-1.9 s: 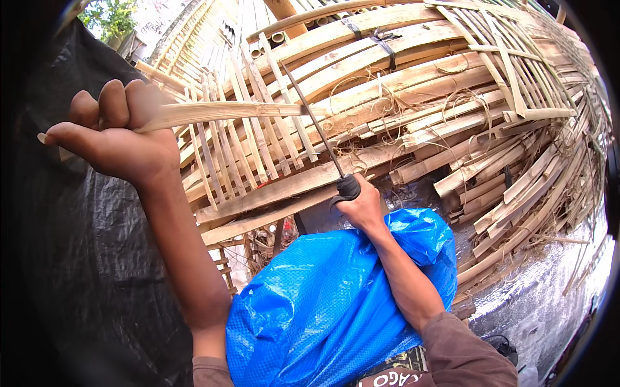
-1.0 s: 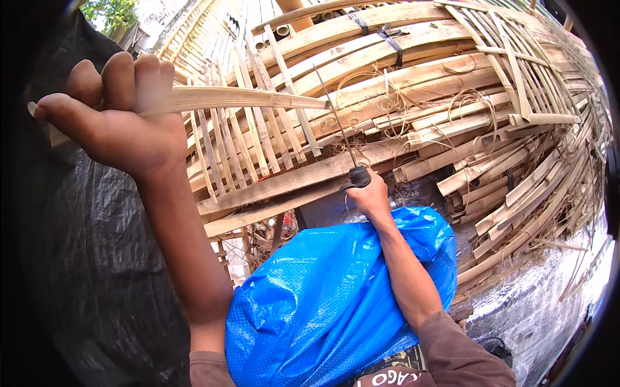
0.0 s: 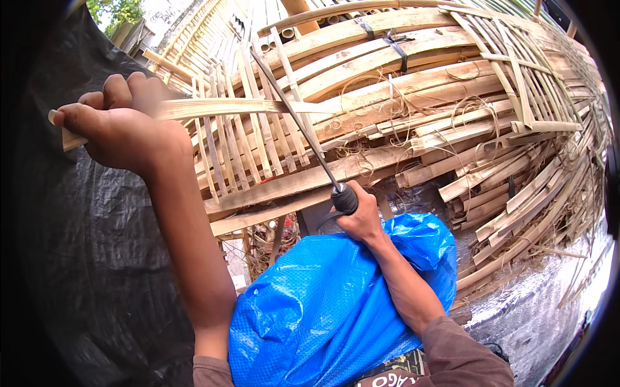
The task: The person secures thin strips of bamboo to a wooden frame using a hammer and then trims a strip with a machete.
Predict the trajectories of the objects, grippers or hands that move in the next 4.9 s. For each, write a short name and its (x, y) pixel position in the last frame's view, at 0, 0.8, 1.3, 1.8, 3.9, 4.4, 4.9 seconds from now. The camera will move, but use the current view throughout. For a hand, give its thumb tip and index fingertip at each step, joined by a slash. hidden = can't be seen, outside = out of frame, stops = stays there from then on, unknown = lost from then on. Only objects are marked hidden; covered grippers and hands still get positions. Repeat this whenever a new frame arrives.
thin bamboo strip: (223, 106) (229, 114) (222, 112) (216, 99) (222, 87) (210, 114) (213, 129)
machete with black handle: (305, 132) (292, 136) (308, 132) (325, 142) (347, 150) (266, 147) (259, 135)
left hand: (58, 109)/(104, 120) (59, 120)/(104, 135) (65, 109)/(106, 123) (73, 90)/(108, 90) (79, 68)/(108, 72) (59, 126)/(108, 131) (55, 174)/(111, 160)
right hand: (333, 210)/(339, 194) (321, 209)/(331, 195) (332, 203)/(341, 194) (342, 213)/(351, 204) (350, 207)/(355, 201) (313, 220)/(322, 200) (301, 221)/(313, 198)

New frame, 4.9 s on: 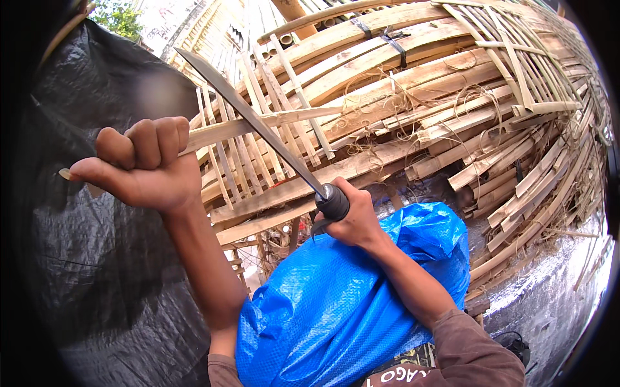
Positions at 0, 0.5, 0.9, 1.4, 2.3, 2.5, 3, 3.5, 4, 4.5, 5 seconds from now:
thin bamboo strip: (228, 130) (229, 135) (226, 136) (224, 147) (236, 129) (239, 128) (238, 128) (245, 127) (258, 132) (251, 126) (244, 120)
machete with black handle: (269, 136) (263, 134) (272, 140) (247, 142) (278, 128) (314, 116) (318, 114) (311, 113) (316, 110) (332, 113) (334, 118)
left hand: (71, 178)/(128, 164) (73, 192)/(129, 176) (74, 176)/(128, 171) (79, 199)/(138, 182) (64, 186)/(129, 171) (67, 183)/(129, 172) (65, 191)/(133, 172) (79, 176)/(137, 175) (104, 230)/(152, 183) (96, 154)/(139, 175) (93, 122)/(128, 161)
right hand: (316, 218)/(326, 194) (310, 214)/(320, 192) (320, 213)/(331, 196) (311, 223)/(322, 198) (326, 204)/(336, 183) (342, 190)/(348, 173) (344, 189)/(351, 175) (341, 194)/(348, 177) (348, 192)/(353, 174) (356, 183)/(361, 172) (357, 188)/(361, 175)

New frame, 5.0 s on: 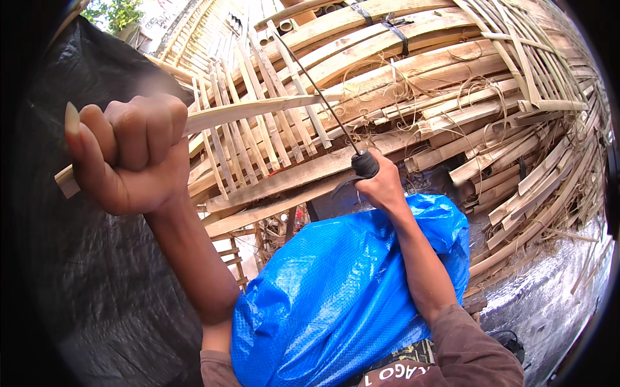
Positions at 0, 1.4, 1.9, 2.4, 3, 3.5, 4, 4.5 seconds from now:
thin bamboo strip: (223, 114) (205, 113) (210, 121) (208, 114) (207, 114) (193, 132) (182, 135) (184, 132)
machete with black handle: (329, 107) (343, 116) (334, 118) (352, 119) (347, 118) (346, 122) (350, 119) (350, 118)
left hand: (67, 131)/(108, 164) (79, 108)/(102, 153) (84, 118)/(113, 154) (83, 108)/(112, 145) (70, 131)/(104, 147) (93, 118)/(121, 155) (102, 140)/(126, 162) (104, 134)/(128, 161)
right hand: (353, 180)/(358, 166) (360, 180)/(363, 168) (362, 184)/(366, 171) (365, 181)/(371, 173) stops

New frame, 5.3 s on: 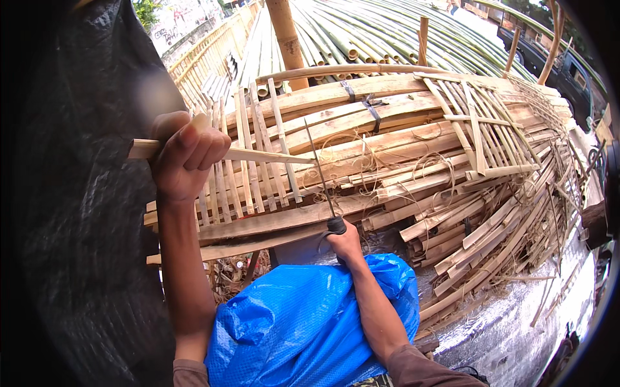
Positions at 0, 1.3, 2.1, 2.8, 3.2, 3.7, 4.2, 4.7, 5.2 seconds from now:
thin bamboo strip: (234, 154) (255, 163) (252, 164) (232, 192) (233, 194) (224, 189) (210, 184) (207, 184) (202, 180)
left hand: (182, 123)/(174, 159) (232, 156)/(195, 176) (221, 157)/(188, 176) (308, 198)/(235, 195) (310, 200)/(234, 193) (300, 193)/(229, 193) (290, 183)/(216, 181) (286, 182)/(219, 186) (276, 178)/(216, 183)

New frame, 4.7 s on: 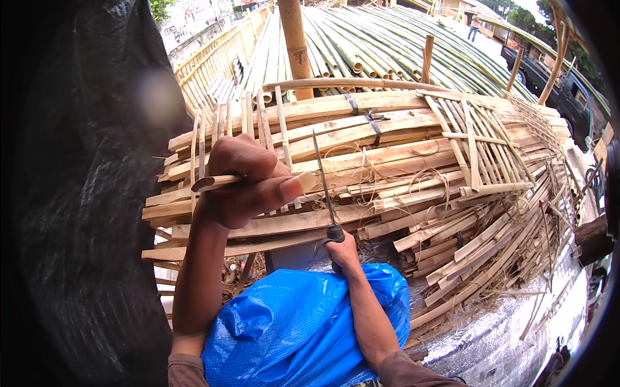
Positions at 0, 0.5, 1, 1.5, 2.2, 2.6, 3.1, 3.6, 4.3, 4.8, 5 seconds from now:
thin bamboo strip: (225, 180) (221, 176) (220, 178) (220, 175) (265, 165) (259, 159) (260, 163) stops
left hand: (299, 184)/(234, 184) (291, 179)/(231, 181) (291, 183)/(235, 188) (290, 179)/(231, 185) (231, 137)/(202, 170) (226, 129)/(199, 159) (230, 148)/(198, 171) (235, 152)/(205, 176) stops

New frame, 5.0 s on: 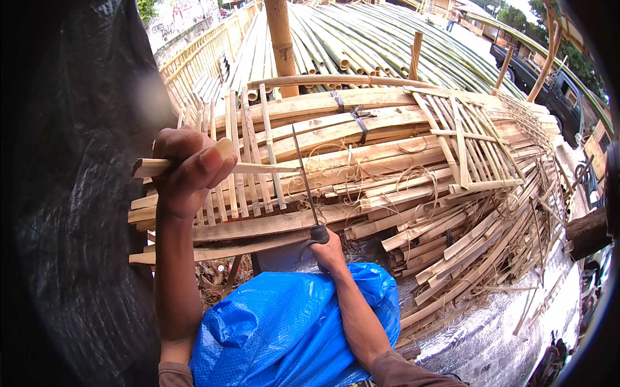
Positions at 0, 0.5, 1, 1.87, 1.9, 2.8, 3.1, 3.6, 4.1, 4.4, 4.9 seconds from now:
thin bamboo strip: (242, 167) (241, 167) (226, 164) (240, 165) (241, 164) (199, 163) (160, 180) (145, 209) (195, 255) (209, 251) (208, 246)
machete with black handle: (307, 187) (307, 187) (290, 184) (310, 194) (311, 195) (316, 192) (320, 191) (319, 194) (434, 222) (453, 244) (433, 207)
left hand: (211, 155)/(187, 180) (209, 154)/(186, 180) (173, 135)/(163, 169) (179, 135)/(164, 167) (179, 134)/(163, 167) (105, 133)/(133, 152) (72, 172)/(94, 157) (66, 162)/(79, 138) (209, 183)/(220, 190) (221, 188)/(230, 195) (211, 178)/(224, 183)
right hand: (310, 243)/(314, 239) (310, 243)/(314, 239) (303, 246)/(309, 236) (310, 243)/(317, 239) (310, 242)/(317, 239) (314, 240)/(319, 237) (320, 239)/(322, 236) (319, 248)/(325, 242) (430, 281)/(441, 269) (446, 292)/(457, 283) (423, 259)/(436, 238)

